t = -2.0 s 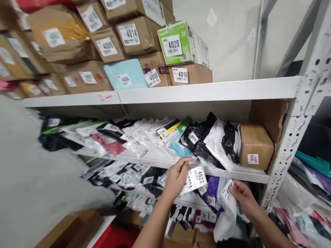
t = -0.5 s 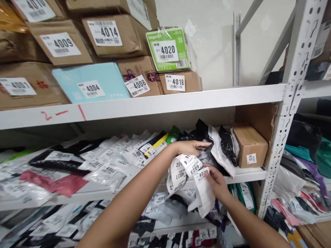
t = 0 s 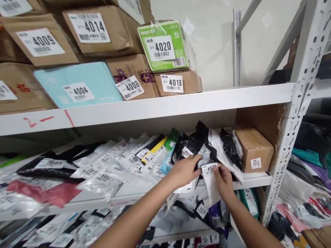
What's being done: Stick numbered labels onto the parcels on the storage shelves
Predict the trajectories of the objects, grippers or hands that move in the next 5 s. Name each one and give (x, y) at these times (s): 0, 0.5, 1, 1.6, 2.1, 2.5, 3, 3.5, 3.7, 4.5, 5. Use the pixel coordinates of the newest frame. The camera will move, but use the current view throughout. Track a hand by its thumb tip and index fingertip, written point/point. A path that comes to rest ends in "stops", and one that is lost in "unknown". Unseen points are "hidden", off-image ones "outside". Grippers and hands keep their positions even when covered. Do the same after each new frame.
long strip of numbered labels: (208, 185) (206, 187) (205, 192) (209, 206) (206, 203) (223, 213) (254, 210) (303, 242) outside (270, 243) (238, 222)
number label 4029: (209, 169) (202, 166) hidden hidden hidden hidden hidden hidden hidden hidden hidden
number label 4030: hidden hidden hidden (198, 200) (202, 201) hidden hidden hidden hidden (256, 221) (242, 204)
number label 4031: (182, 191) (184, 197) (186, 196) (189, 198) (191, 200) hidden hidden hidden hidden (267, 242) (241, 222)
left hand: (198, 171)/(202, 160) (205, 168)/(202, 171) (198, 166)/(199, 171) (205, 169)/(201, 167) (197, 166)/(199, 169) (208, 196)/(199, 199) (245, 194)/(239, 197) (284, 235)/(281, 220) (282, 238)/(282, 210) (264, 219)/(243, 198) (237, 206)/(239, 209)
right hand: (214, 167)/(209, 169) (210, 166)/(209, 175) (209, 170)/(213, 182) (212, 187)/(219, 195) (217, 192)/(223, 199) (245, 194)/(247, 200) (255, 199)/(252, 207) (313, 219)/(300, 219) outside (279, 239)/(268, 215) (240, 207)/(239, 203)

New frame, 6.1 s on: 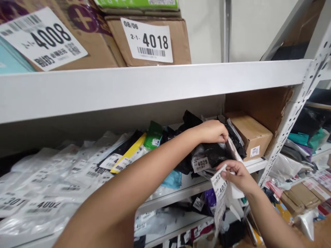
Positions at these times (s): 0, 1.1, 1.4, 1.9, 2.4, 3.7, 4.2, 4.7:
long strip of numbered labels: (221, 196) (204, 197) (205, 192) (206, 191) (211, 197) (207, 189) (208, 180) (210, 184)
white plastic mailer: (234, 150) (223, 150) stops
small black plastic mailer: (235, 138) (228, 137) stops
number label 4030: (218, 175) (203, 169) (204, 162) (207, 159) (205, 158) hidden hidden hidden
number label 4031: (221, 188) (203, 180) (203, 173) (204, 170) (207, 171) (205, 155) hidden hidden
number label 4032: hidden (203, 192) (202, 185) (203, 182) (210, 183) (205, 168) (204, 160) hidden
number label 4033: hidden (203, 199) (202, 193) (202, 192) (211, 197) (205, 179) hidden hidden
number label 4034: hidden (203, 205) (202, 199) (201, 199) hidden (205, 188) hidden hidden
number label 4035: hidden (204, 212) (203, 206) hidden hidden (206, 196) hidden hidden
left hand: (221, 142)/(224, 145) (200, 158)/(214, 157) (207, 162)/(205, 160) (207, 161)/(202, 159) (205, 158)/(202, 155) (209, 150)/(204, 155) (207, 148)/(204, 153) (206, 146)/(204, 150)
right hand: (221, 175)/(216, 173) (208, 167)/(204, 171) (206, 160)/(203, 165) (205, 160)/(205, 159) (208, 167)/(211, 176) (205, 156)/(205, 151) (206, 153)/(207, 148) unknown

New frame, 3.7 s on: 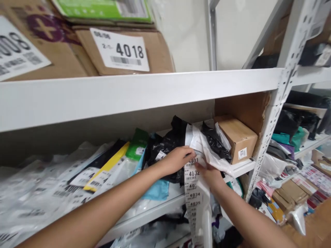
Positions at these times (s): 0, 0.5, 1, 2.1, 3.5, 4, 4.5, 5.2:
long strip of numbered labels: (195, 196) (196, 187) (199, 191) (197, 196) (206, 186) (209, 183) (212, 185) (204, 190)
white plastic mailer: (212, 155) (212, 155) (212, 155) (212, 155) (214, 150) (213, 148) (213, 147) (215, 154)
number label 4032: (193, 174) (192, 166) hidden (194, 171) (201, 167) (204, 165) (210, 162) (202, 163)
number label 4033: (193, 186) hidden hidden (194, 184) (207, 181) (210, 179) (216, 177) (203, 177)
number label 4034: (194, 196) hidden hidden (196, 199) hidden hidden hidden (203, 191)
left hand: (197, 156)/(192, 161) (194, 153)/(192, 159) (194, 152)/(192, 156) (193, 155)/(192, 157) (192, 157)/(199, 144) (193, 158)/(198, 152) unknown

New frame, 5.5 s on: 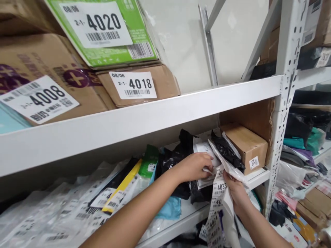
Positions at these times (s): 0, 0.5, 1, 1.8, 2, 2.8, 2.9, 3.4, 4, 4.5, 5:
long strip of numbered labels: (219, 207) (213, 205) (215, 210) (238, 212) (234, 208) (226, 207) (230, 212) (242, 220) (239, 195) (241, 199) (255, 214)
white plastic mailer: (228, 165) (228, 165) (228, 165) (225, 168) (215, 164) (230, 175) (232, 176) (228, 179) (213, 154) stops
small black plastic mailer: (227, 150) (227, 150) (227, 150) (227, 150) (227, 150) (227, 150) (227, 150) (226, 152) (221, 153) (221, 153) (223, 157)
number label 4032: (219, 173) (208, 173) (207, 173) hidden hidden hidden hidden hidden hidden hidden hidden
number label 4033: (220, 187) (212, 184) (221, 188) (236, 195) (228, 178) (220, 178) (218, 180) (218, 178) hidden hidden hidden
number label 4034: (218, 203) hidden hidden (239, 213) (234, 193) (234, 189) (236, 190) (241, 198) (240, 168) (237, 173) (236, 173)
number label 4035: hidden hidden hidden hidden (235, 213) (227, 212) (230, 211) (243, 219) (233, 183) (233, 186) (243, 194)
left hand: (210, 172)/(210, 175) (209, 167)/(205, 170) (208, 165)/(206, 171) (210, 170)/(215, 154) (215, 178)/(220, 187) unknown
right hand: (222, 173)/(219, 170) (213, 168)/(214, 159) unknown

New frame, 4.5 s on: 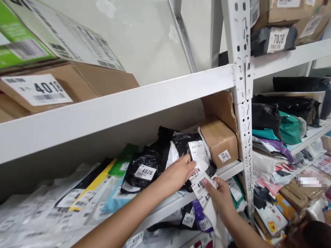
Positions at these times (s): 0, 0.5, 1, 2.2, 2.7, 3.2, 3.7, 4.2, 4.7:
long strip of numbered labels: (206, 196) (220, 209) hidden (208, 181) (207, 182) (207, 183) (209, 183) (214, 200) (239, 227)
small black plastic mailer: (190, 153) (193, 157) (197, 163) (186, 172) (188, 171) (191, 173) stops
number label 4035: (200, 185) (211, 191) hidden (204, 162) (202, 160) (201, 162) (200, 162) (199, 163) (204, 162)
left hand: (194, 169)/(189, 176) (195, 172)/(192, 169) (204, 150)/(207, 144) (198, 164)/(196, 164) (200, 155)/(196, 159) (200, 159)/(196, 161) (198, 158)/(198, 160) (197, 159)/(197, 160) (201, 155)/(202, 153)
right hand: (204, 183)/(211, 194) (223, 199)/(230, 211) unknown

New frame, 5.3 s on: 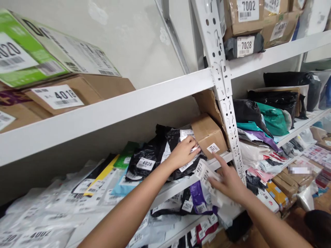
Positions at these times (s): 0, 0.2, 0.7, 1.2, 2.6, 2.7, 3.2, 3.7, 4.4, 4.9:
long strip of numbered labels: (213, 185) (216, 174) (219, 173) (254, 231) outside outside outside outside outside outside
white plastic mailer: (167, 153) (167, 153) (167, 153) (167, 153) (173, 154) (172, 156) (190, 157) (185, 155) stops
small black plastic mailer: (182, 158) (182, 158) (182, 158) (184, 157) (183, 134) (184, 134) (188, 130) (186, 133) stops
left hand: (200, 149)/(197, 150) (199, 149)/(195, 152) (195, 148)/(193, 151) (194, 151)/(196, 146) (195, 143)/(191, 136) (195, 141)/(188, 131) (200, 145)/(196, 131) (197, 162)/(197, 146) outside/(284, 247) outside
right hand: (208, 180)/(210, 158) (204, 163)/(203, 133) (208, 170)/(204, 136) (252, 236)/(237, 191) (279, 245)/(274, 233) (280, 247)/(275, 236) outside outside/(276, 241) (301, 243)/(289, 233) outside

